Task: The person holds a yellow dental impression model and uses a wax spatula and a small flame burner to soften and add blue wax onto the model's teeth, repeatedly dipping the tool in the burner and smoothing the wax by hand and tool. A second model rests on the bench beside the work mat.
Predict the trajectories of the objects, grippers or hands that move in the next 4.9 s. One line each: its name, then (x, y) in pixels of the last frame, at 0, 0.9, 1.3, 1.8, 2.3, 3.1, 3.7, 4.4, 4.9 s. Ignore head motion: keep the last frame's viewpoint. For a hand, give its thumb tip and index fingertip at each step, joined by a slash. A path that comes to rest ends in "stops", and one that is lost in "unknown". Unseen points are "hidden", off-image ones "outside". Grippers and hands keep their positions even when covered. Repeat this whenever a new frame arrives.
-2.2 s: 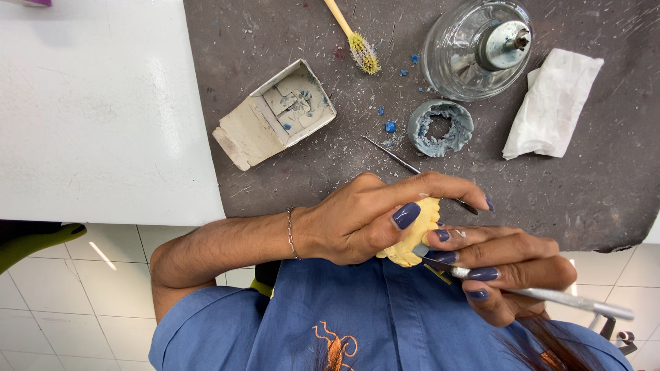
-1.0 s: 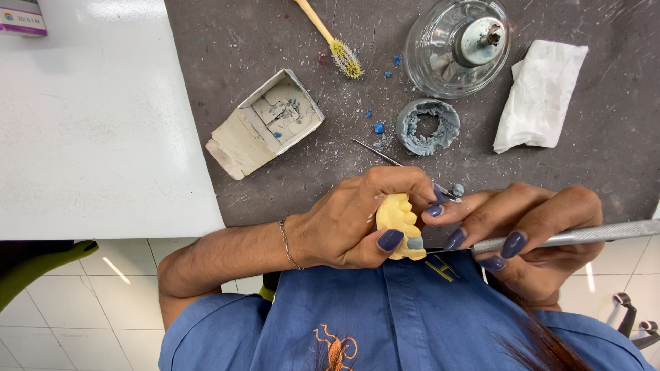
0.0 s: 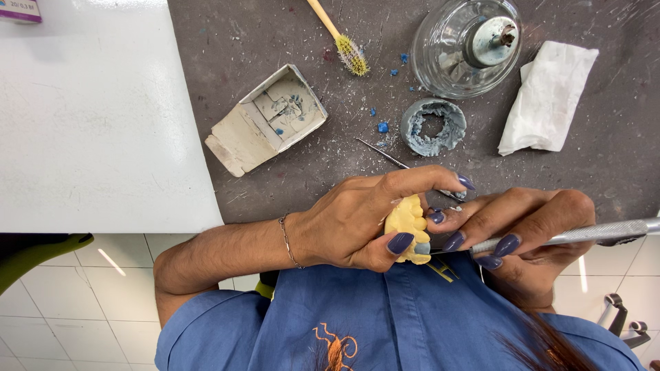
yellow dental model with grey-blue wax tooth: (408, 227) (405, 226) (405, 226) (407, 228) (406, 198) (404, 193) (404, 193) (403, 195) (408, 197)
scalpel with thick knurled metal handle: (557, 237) (557, 254) (556, 256) (556, 245) (590, 253) (541, 294) (541, 283) (538, 281) (581, 257)
left hand: (411, 236)/(429, 191) (411, 239)/(429, 183) (408, 236)/(429, 182) (412, 242)/(431, 186) (422, 234)/(408, 175) (421, 235)/(415, 164) (422, 237)/(414, 163) (421, 238)/(415, 166) (420, 238)/(417, 172)
right hand: (505, 256)/(520, 230) (488, 265)/(519, 237) (490, 268)/(524, 244) (485, 260)/(500, 244) (553, 269)/(561, 233) (459, 276)/(494, 250) (458, 267)/(472, 240) (468, 268)/(490, 242) (561, 228)/(532, 190)

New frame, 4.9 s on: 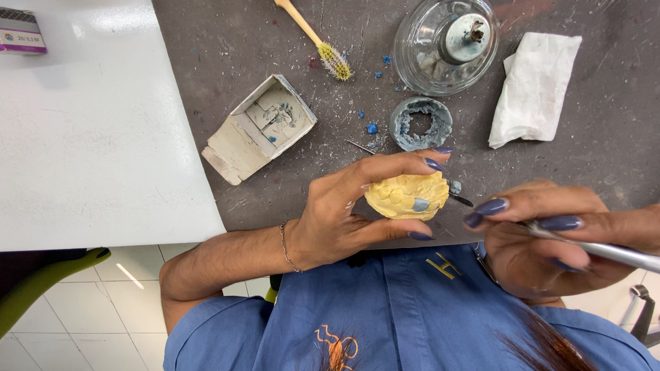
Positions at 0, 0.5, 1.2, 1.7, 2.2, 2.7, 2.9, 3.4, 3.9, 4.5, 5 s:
yellow dental model with grey-blue wax tooth: (407, 196) (411, 174) (419, 202) (419, 202) (419, 204) (419, 201) (419, 201) (418, 200) (415, 201) (409, 204) (376, 216)
scalpel with thick knurled metal handle: (588, 246) (570, 234) (546, 299) (546, 302) (544, 302) (544, 299) (544, 299) (545, 293) (612, 265) (595, 238) (494, 102)
left hand: (422, 236)/(414, 170) (409, 213)/(410, 142) (430, 246)/(425, 183) (428, 245)/(430, 186) (430, 244)/(431, 187) (429, 242)/(430, 184) (427, 242)/(428, 183) (426, 240)/(426, 177) (419, 239)/(414, 173) (414, 241)/(401, 176) (377, 249)/(363, 192)
right hand: (564, 218)/(534, 181) (535, 238)/(556, 209) (495, 307)/(490, 269) (515, 321)/(507, 275) (512, 316)/(513, 274) (507, 316)/(509, 273) (509, 324)/(504, 276) (481, 290)/(512, 260) (628, 288)/(579, 228) (498, 254)/(499, 193) (506, 160)/(536, 153)

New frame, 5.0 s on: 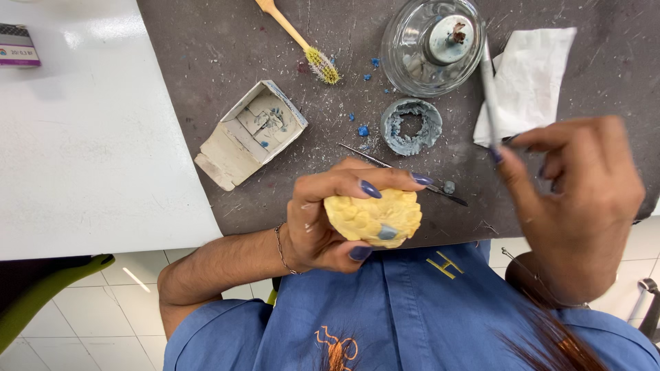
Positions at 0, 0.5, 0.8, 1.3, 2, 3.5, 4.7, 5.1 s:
yellow dental model with grey-blue wax tooth: (373, 216) (329, 212) (379, 197) (393, 212) (400, 213) (399, 207) (393, 204) (392, 205)
scalpel with thick knurled metal handle: (490, 98) (457, 120) stops
thin double-ended metal wax spatula: (397, 171) (434, 201) (583, 229) (564, 232) (552, 280) (552, 263) stops
left hand: (376, 249)/(359, 192) (322, 245)/(306, 189) (385, 222)/(367, 176) (403, 242)/(386, 190) (412, 244)/(398, 199) (412, 236)/(397, 192) (406, 233)/(386, 183) (404, 231)/(386, 182)
right hand: (505, 156)/(535, 148) (432, 218)/(446, 197) (512, 225)/(511, 211) (477, 226)/(515, 203) (463, 257)/(498, 237) (464, 241)/(491, 222) (451, 240)/(486, 222) (452, 241)/(489, 219)

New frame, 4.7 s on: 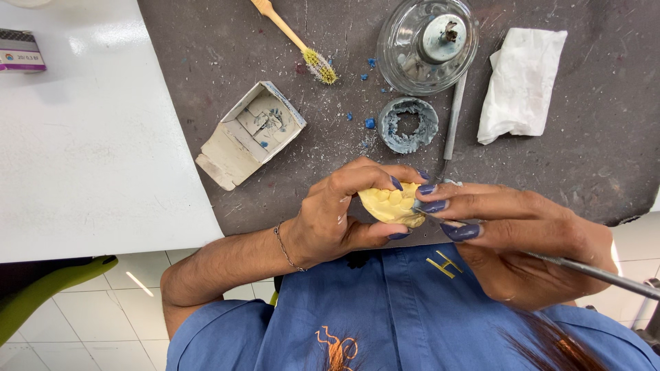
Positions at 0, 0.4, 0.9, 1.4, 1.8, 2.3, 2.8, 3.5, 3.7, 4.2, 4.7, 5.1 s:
yellow dental model with grey-blue wax tooth: (393, 204) (392, 205) (391, 207) (394, 206) (402, 206) (394, 179) (384, 170) (388, 165) (389, 171) (392, 176) (394, 156) (404, 168)
thin double-ended metal wax spatula: (547, 258) (545, 260) (546, 257) (546, 259) (561, 200) (616, 189) (555, 187) (565, 170) (586, 183) (507, 194) (464, 179) (472, 185)
left hand: (406, 233)/(385, 183) (404, 231)/(385, 182) (404, 235)/(383, 188) (405, 235)/(386, 189) (403, 226)/(390, 181) (396, 189)/(378, 168) (367, 174)/(370, 157) (398, 187)/(376, 150) (389, 187)/(372, 148) (379, 137)/(423, 126) (387, 169)/(410, 106) (403, 198)/(421, 148)
right hand: (450, 239)/(485, 221) (451, 240)/(488, 217) (453, 245)/(487, 228) (443, 244)/(482, 228) (486, 184)/(517, 169) (574, 168)/(580, 159) (490, 164)/(494, 154) (534, 163)/(533, 147) (542, 177)/(529, 163) (436, 196)/(474, 167) (416, 168)/(455, 154) (424, 182)/(465, 165)

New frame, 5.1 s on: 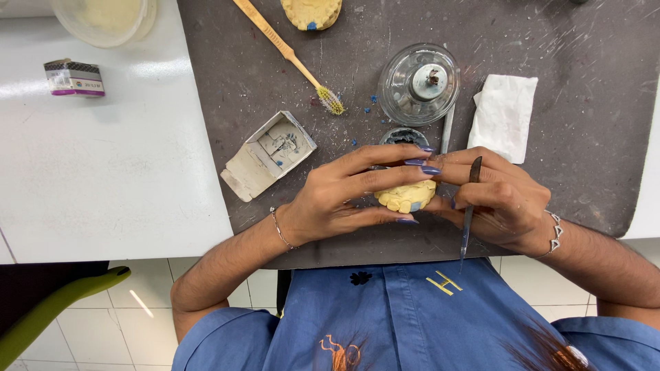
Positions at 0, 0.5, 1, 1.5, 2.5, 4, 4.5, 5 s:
yellow dental model with grey-blue wax tooth: (405, 193) (405, 210) (399, 198) (395, 198) (381, 187) (378, 203) (394, 198) (392, 193)
thin double-ended metal wax spatula: (469, 211) (482, 226) (569, 221) (554, 200) (550, 144) (558, 136) (555, 164) (545, 210)
left hand: (403, 221)/(420, 174) (390, 238)/(407, 208) (389, 231)/(393, 193) (393, 233)/(386, 197) (375, 217)/(372, 179) (371, 232)/(384, 175) (400, 242)/(395, 181) (400, 227)/(391, 170)
right hand: (425, 207)/(462, 192) (436, 249)/(471, 215) (489, 217)/(482, 201) (516, 210)/(523, 188) (526, 140)/(541, 132) (537, 132)/(549, 122) (541, 168)/(555, 151) (514, 217)/(533, 195)

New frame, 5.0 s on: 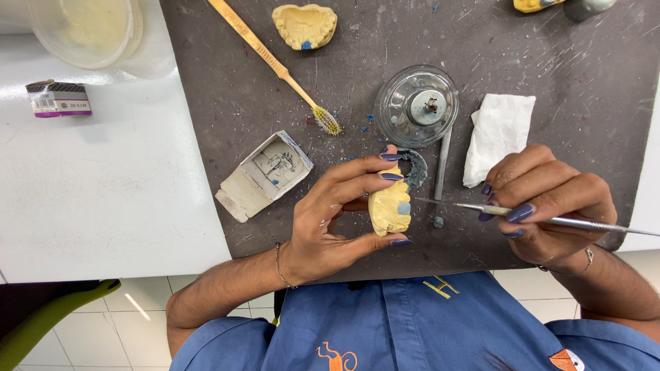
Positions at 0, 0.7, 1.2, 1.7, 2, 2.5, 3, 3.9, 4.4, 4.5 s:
yellow dental model with grey-blue wax tooth: (390, 203) (400, 212) (400, 213) (401, 217) (400, 215) (387, 210) (379, 203) (402, 222) stops
thin double-ended metal wax spatula: (541, 218) (545, 233) (543, 234) (544, 235) (540, 224) (544, 151) (537, 152) (541, 215) stops
left hand: (398, 236)/(388, 180) (404, 237)/(404, 188) (404, 238)/(405, 188) (403, 243)/(405, 190) (401, 242)/(403, 190) (398, 240)/(387, 184) (396, 234)/(380, 174) (403, 245)/(402, 196) (402, 250)/(402, 200) (405, 250)/(403, 200)
right hand: (511, 226)/(530, 204) (508, 231)/(520, 223) (511, 238)/(513, 226) (512, 240)/(515, 222) (516, 235)/(509, 218) (513, 143)/(522, 135) (508, 149)/(512, 131) (539, 226)/(526, 211) (532, 227)/(522, 213) (533, 230)/(523, 216)

